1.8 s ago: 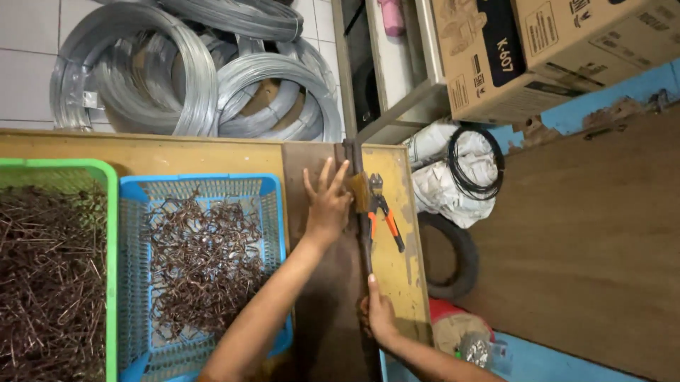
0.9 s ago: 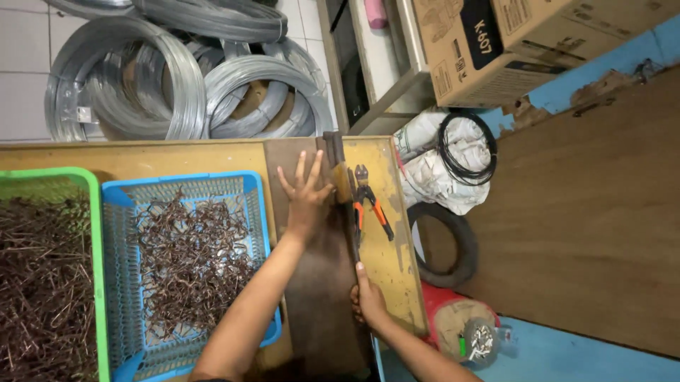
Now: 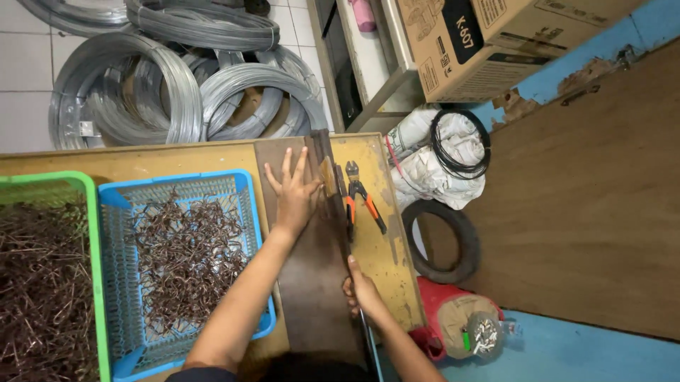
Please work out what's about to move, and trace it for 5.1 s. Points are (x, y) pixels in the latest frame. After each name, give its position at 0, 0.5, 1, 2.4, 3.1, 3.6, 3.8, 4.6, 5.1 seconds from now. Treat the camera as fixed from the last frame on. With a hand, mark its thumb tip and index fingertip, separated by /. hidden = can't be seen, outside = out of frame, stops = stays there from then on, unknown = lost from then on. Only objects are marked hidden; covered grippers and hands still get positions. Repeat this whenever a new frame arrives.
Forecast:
metal press lever with chrome handle: (347, 250) (350, 257) (354, 258) (360, 257) (355, 258) (347, 258) (346, 258) (344, 265) (344, 265)
small copper wire piece: hidden hidden hidden (327, 200) (314, 220) (306, 223) (304, 223) (229, 246) hidden
left hand: (323, 185)/(324, 188) (323, 188)/(320, 185) (321, 190)/(321, 186) (324, 205)/(323, 202) (306, 224)/(305, 220) (296, 231)/(297, 226) (295, 231)/(295, 226) (222, 261)/(222, 257) (182, 267)/(183, 266)
right hand: (351, 255)/(350, 291) (343, 281)/(358, 285) (351, 278)/(367, 286) (354, 275)/(366, 282) (350, 277)/(361, 283) (341, 276)/(352, 277) (342, 275)/(353, 277) (239, 240)/(239, 228) (207, 244)/(212, 233)

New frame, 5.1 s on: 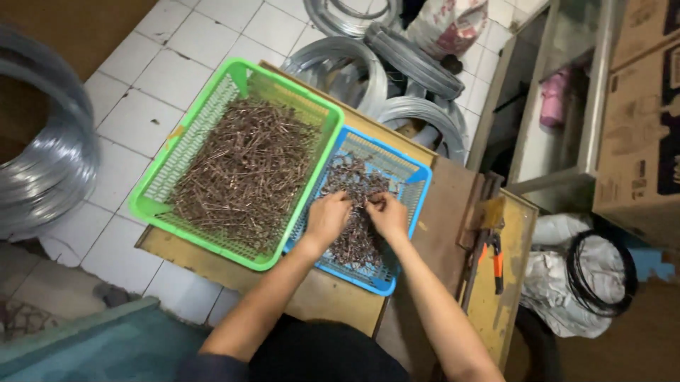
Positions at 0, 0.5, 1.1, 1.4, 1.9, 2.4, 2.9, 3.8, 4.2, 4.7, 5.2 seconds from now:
metal press lever with chrome handle: (466, 295) (466, 295) (466, 295) (466, 295) (466, 295) (466, 295) (476, 294) (508, 291) (510, 292) (505, 293) (494, 290)
small copper wire piece: hidden hidden (306, 159) (347, 173) (428, 216) (468, 236) (467, 223) (464, 217) (459, 214) (473, 221) (466, 218)
left hand: (351, 208)/(350, 208) (291, 185)/(292, 183) (278, 177)/(270, 159) (325, 177)/(320, 155) (417, 215)/(420, 214) (461, 233)/(464, 233) (454, 218)/(455, 216) (453, 212)/(453, 210) (451, 208)/(452, 189) (468, 219)/(467, 218) (462, 218)/(463, 216)
right hand: (367, 205)/(373, 200) (306, 169)/(308, 163) (308, 159)/(310, 158) (354, 169)/(352, 168) (439, 217)/(435, 216) (477, 240)/(475, 236) (483, 261)/(468, 275) (481, 293)/(488, 303) (489, 301)/(493, 304) (482, 302)/(487, 307) (472, 302)/(478, 308)

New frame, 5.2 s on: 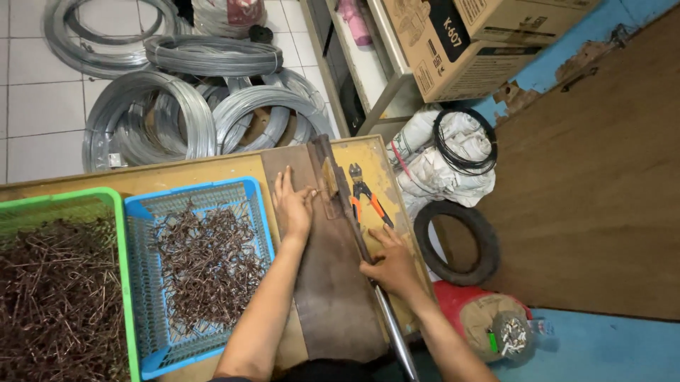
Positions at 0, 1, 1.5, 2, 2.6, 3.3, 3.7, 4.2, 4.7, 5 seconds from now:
metal press lever with chrome handle: (363, 249) (358, 255) (354, 250) (351, 240) stops
left hand: (316, 193)/(316, 191) (324, 190)/(324, 186) (329, 186)/(328, 185) (328, 185)/(326, 190) (328, 186)/(326, 188) (320, 184)/(330, 165) (309, 188)/(332, 166) (324, 183)/(326, 187) (321, 177)/(328, 177) (327, 184)/(327, 189)
right hand: (360, 267)/(370, 266) (355, 268)/(363, 271) (363, 244)/(335, 282) (359, 242)/(359, 284) stops

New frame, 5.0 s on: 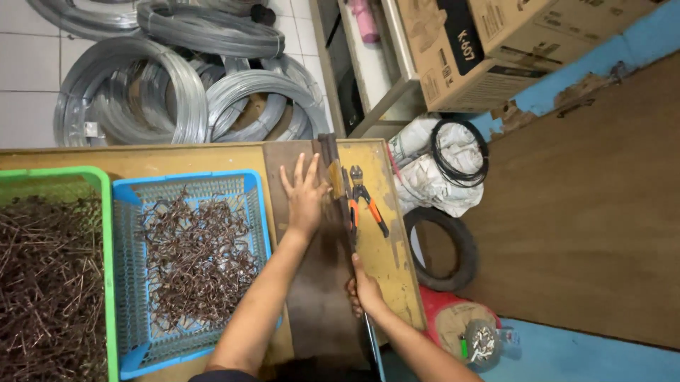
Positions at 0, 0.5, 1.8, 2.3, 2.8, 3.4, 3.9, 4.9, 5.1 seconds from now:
metal press lever with chrome handle: (353, 250) (353, 260) (364, 263) (369, 260) (371, 261) (360, 261) (350, 260) stops
small copper wire piece: hidden hidden (332, 193) (332, 198) (334, 204) (324, 226) (318, 227) hidden hidden
left hand: (331, 188)/(330, 193) (330, 189)/(329, 192) (329, 194)/(328, 192) (329, 199)/(328, 196) (331, 206)/(330, 203) (317, 229)/(317, 226) (310, 231)/(310, 227) (212, 268)/(210, 259) (177, 289)/(179, 278)
right hand: (355, 253)/(354, 291) (345, 279)/(360, 275) (359, 279)/(375, 283) (364, 278)/(378, 279) (366, 275)/(379, 280) (356, 278)/(371, 284) (346, 275)/(359, 274) (240, 234)/(242, 224) (208, 239)/(216, 231)

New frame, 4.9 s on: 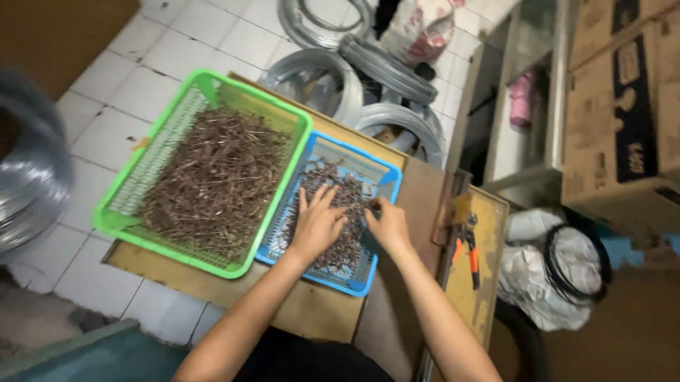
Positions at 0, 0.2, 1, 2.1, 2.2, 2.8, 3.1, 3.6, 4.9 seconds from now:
metal press lever with chrome handle: (439, 286) (439, 286) (439, 286) (439, 286) (439, 286) (439, 286) (439, 286) (439, 286) (464, 288)
small copper wire piece: hidden hidden hidden (270, 171) (275, 174) (366, 192) (413, 215) (445, 231) (436, 216)
left hand: (345, 220)/(345, 212) (319, 218)/(322, 213) (253, 210)/(255, 205) (266, 175)/(262, 169) (274, 173)/(269, 167) (357, 196)/(361, 194) (404, 216)/(408, 213) (443, 232)/(445, 229) (428, 213)/(428, 212)
right hand: (367, 211)/(370, 205) (345, 200)/(352, 198) (272, 169)/(274, 172) (276, 166)/(274, 169) (279, 174)/(276, 176) (375, 184)/(372, 190) (430, 209)/(418, 215) (460, 227)/(447, 230) (450, 300)/(455, 306)

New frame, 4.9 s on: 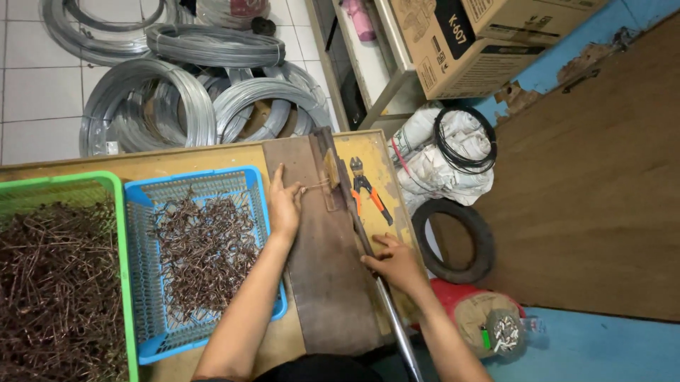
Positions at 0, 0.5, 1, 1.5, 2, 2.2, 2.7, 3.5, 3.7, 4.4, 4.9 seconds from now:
metal press lever with chrome handle: (364, 244) (368, 244) (366, 244) (367, 241) (360, 245) (358, 245) (358, 242) (357, 233) (357, 233) (353, 230) (349, 232)
small copper wire piece: (314, 187) (314, 186) (320, 185) (326, 181) (328, 180) (328, 179) hidden hidden hidden hidden hidden
left hand: (304, 188)/(304, 187) (306, 191)/(305, 189) (310, 188)/(310, 187) (318, 182)/(317, 182) (325, 177)/(324, 175) stops
right hand: (361, 260)/(369, 260) (363, 260)/(373, 261) (362, 263)/(371, 263) (359, 259)/(372, 265) (350, 263)/(364, 270) (352, 264)/(361, 272) (356, 250)/(350, 268) (361, 235)/(357, 277) (361, 236)/(359, 276) (358, 238)/(360, 276) (358, 242)/(355, 280)

